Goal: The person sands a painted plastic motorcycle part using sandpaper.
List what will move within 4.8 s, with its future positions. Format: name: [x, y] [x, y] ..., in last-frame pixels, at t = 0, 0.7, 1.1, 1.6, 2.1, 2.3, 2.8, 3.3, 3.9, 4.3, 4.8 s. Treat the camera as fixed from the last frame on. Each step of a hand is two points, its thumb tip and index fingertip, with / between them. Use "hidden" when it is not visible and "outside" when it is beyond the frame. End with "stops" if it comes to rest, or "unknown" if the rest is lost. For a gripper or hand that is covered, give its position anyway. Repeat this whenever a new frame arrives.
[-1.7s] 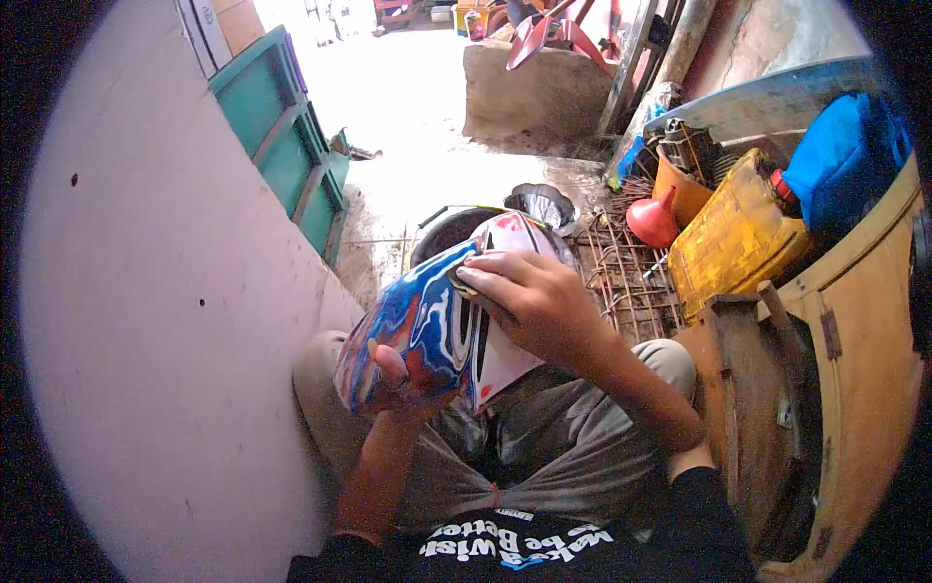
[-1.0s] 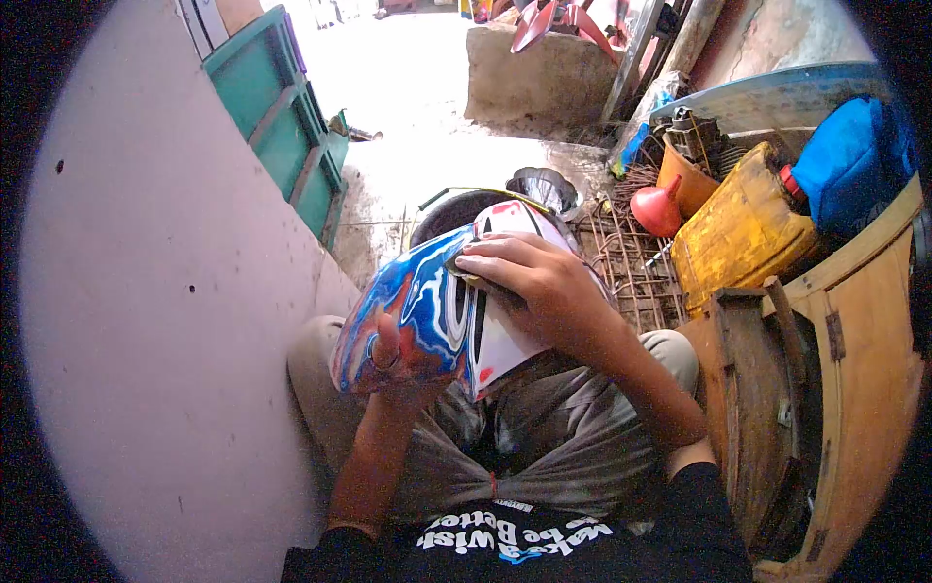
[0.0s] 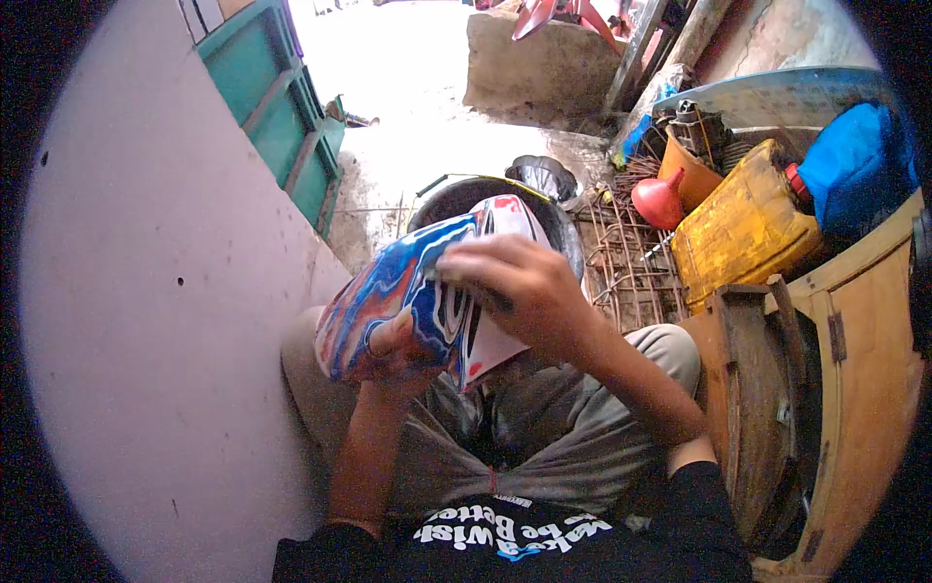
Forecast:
blue and white painted motorcycle fairing: [441, 294] [448, 299] [449, 297] [447, 313] [440, 295] [440, 289] [444, 287] [446, 292] [452, 287] [452, 293] [449, 285]
folded dark sandpaper: [473, 287] [467, 273] [458, 297] [446, 330] [502, 271] [467, 314] [467, 335] [505, 268] [463, 317] [504, 249] [431, 367]
left hand: [401, 319]/[450, 280] [385, 316]/[438, 265] [376, 326]/[433, 270] [372, 343]/[434, 281] [358, 329]/[424, 267] [357, 327]/[426, 266] [355, 322]/[431, 263] [348, 331]/[436, 268] stops
right hand: [469, 278]/[453, 259] [458, 279]/[438, 263] [446, 313]/[412, 296] [463, 308]/[432, 291] [488, 292]/[472, 280] [487, 306]/[470, 293] [476, 328]/[461, 316] [491, 271]/[476, 255] [488, 305]/[465, 287] [502, 265]/[484, 250] [469, 329]/[449, 320]

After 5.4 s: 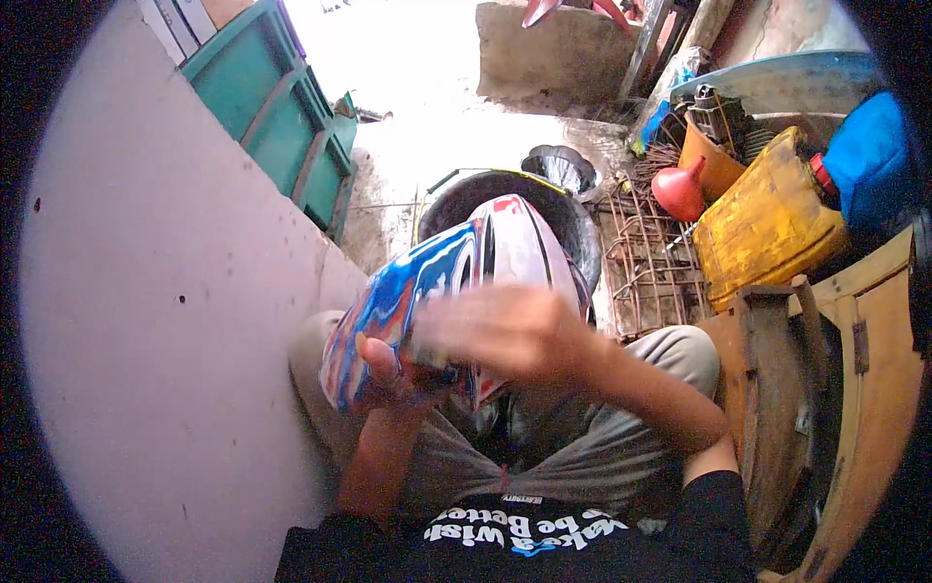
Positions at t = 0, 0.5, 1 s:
folded dark sandpaper: [428, 348] [453, 354] [483, 245]
left hand: [356, 359]/[438, 272] [348, 338]/[427, 266] [356, 315]/[429, 270]
right hand: [466, 319]/[439, 307] [479, 350]/[462, 338] [490, 291]/[470, 275]

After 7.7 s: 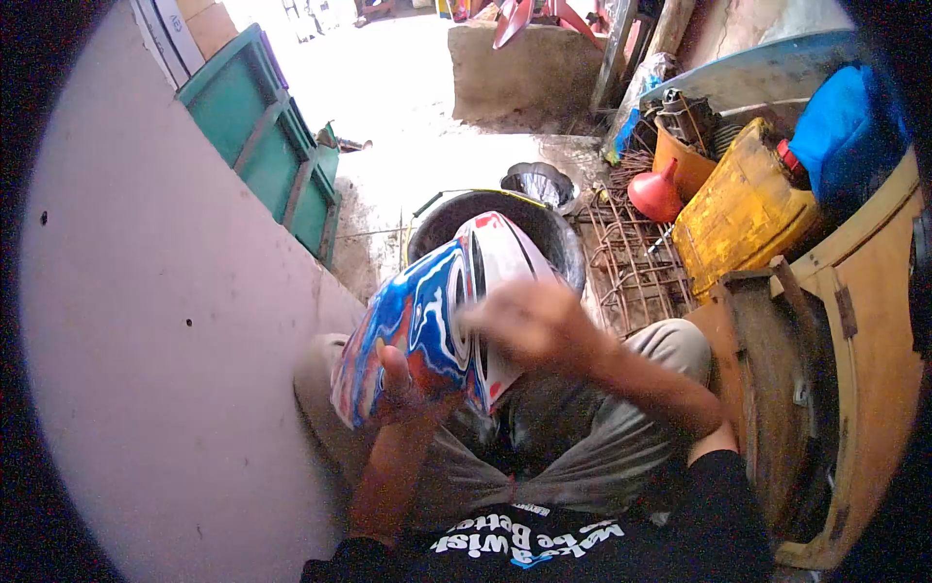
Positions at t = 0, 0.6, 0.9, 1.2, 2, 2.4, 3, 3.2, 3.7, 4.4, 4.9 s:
folded dark sandpaper: [475, 326] [500, 290] [501, 284] [501, 280] [492, 291] [508, 259] [506, 255] [451, 375] [497, 286] [458, 342] [504, 254]
right hand: [494, 318]/[480, 305] [501, 305]/[490, 293] [501, 293]/[485, 282] [499, 293]/[481, 284] [494, 306]/[476, 292] [499, 280]/[482, 266] [495, 285]/[480, 273] [481, 357]/[460, 350] [493, 292]/[468, 276] [483, 324]/[463, 317] [496, 273]/[481, 263]

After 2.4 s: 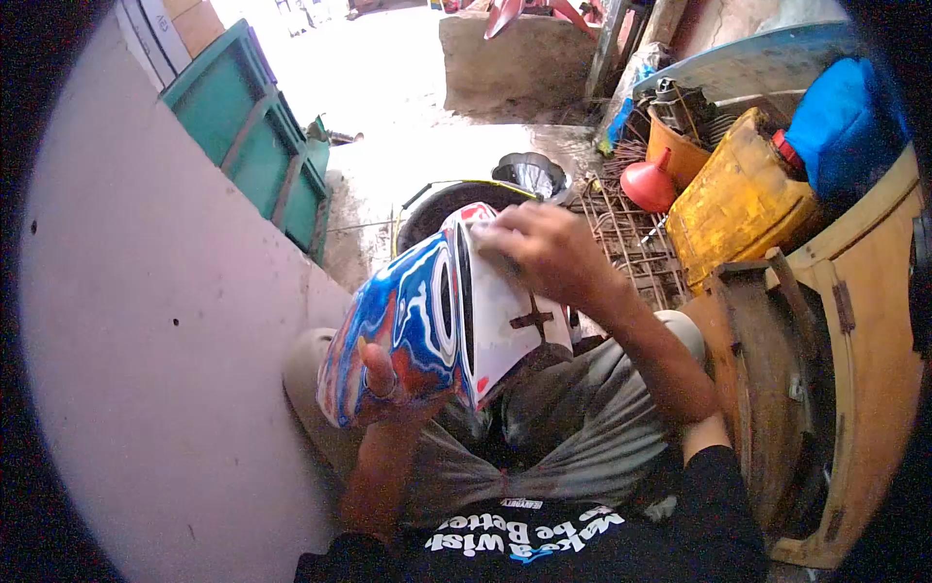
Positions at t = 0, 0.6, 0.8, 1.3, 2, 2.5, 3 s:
folded dark sandpaper: [494, 251] [491, 247] [436, 370] [483, 279] [443, 336] [490, 246] [424, 316]
right hand: [485, 272]/[468, 259] [480, 277]/[465, 266] [466, 352]/[445, 344] [479, 284]/[453, 269] [468, 317]/[447, 311] [481, 265]/[467, 255] [455, 321]/[423, 314]

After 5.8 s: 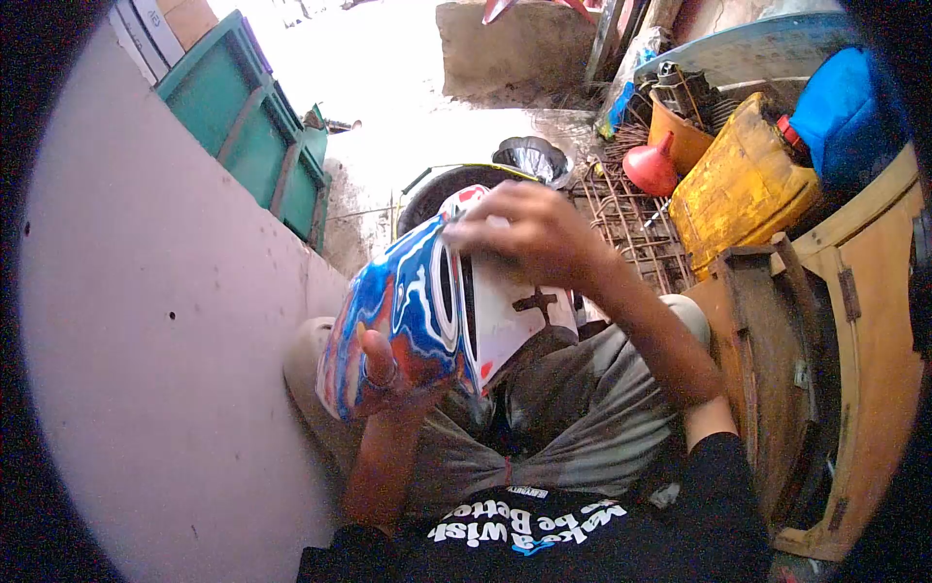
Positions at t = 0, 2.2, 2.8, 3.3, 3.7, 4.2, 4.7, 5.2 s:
folded dark sandpaper: [478, 252] [439, 293] [461, 279] [463, 284] [489, 260] [492, 238] [444, 322] [455, 309]
right hand: [476, 258]/[446, 242] [469, 293]/[435, 280] [474, 285]/[443, 269] [474, 280]/[447, 269] [482, 287]/[462, 264] [490, 260]/[471, 242] [468, 299]/[446, 290] [469, 309]/[448, 303]

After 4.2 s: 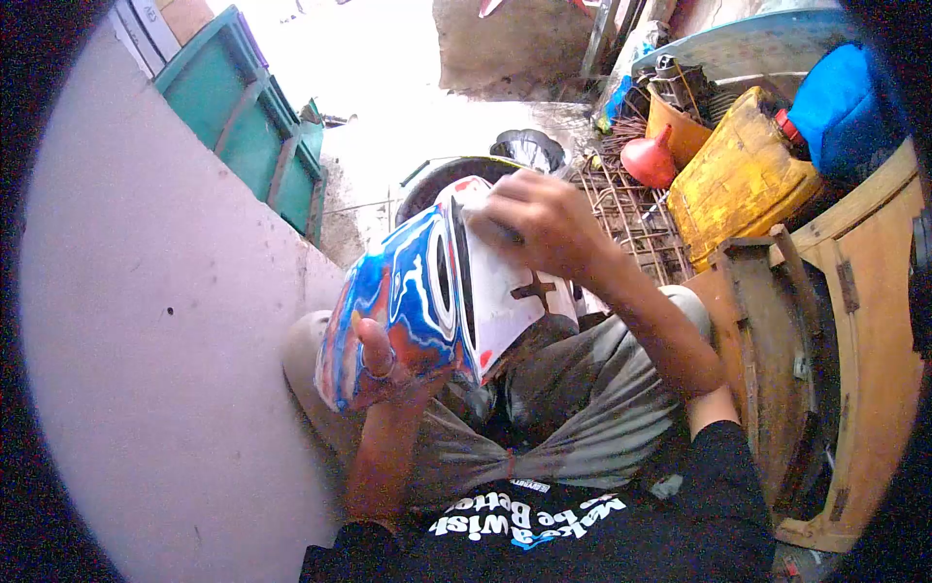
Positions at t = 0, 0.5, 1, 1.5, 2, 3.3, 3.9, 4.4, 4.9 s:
folded dark sandpaper: [491, 229] [443, 314] [454, 300] [495, 229] [484, 264] [493, 250] [502, 235] [485, 272] [452, 325]
left hand: [316, 342]/[420, 257] [338, 330]/[419, 257] [340, 327]/[422, 257] [344, 336]/[422, 258] [353, 332]/[424, 259] unknown
right hand: [488, 252]/[469, 233] [467, 290]/[445, 281] [468, 300]/[447, 294] [477, 264]/[454, 246] [483, 259]/[465, 247] [483, 265]/[465, 253] [495, 254]/[476, 239] [487, 261]/[469, 252] [478, 304]/[457, 291]

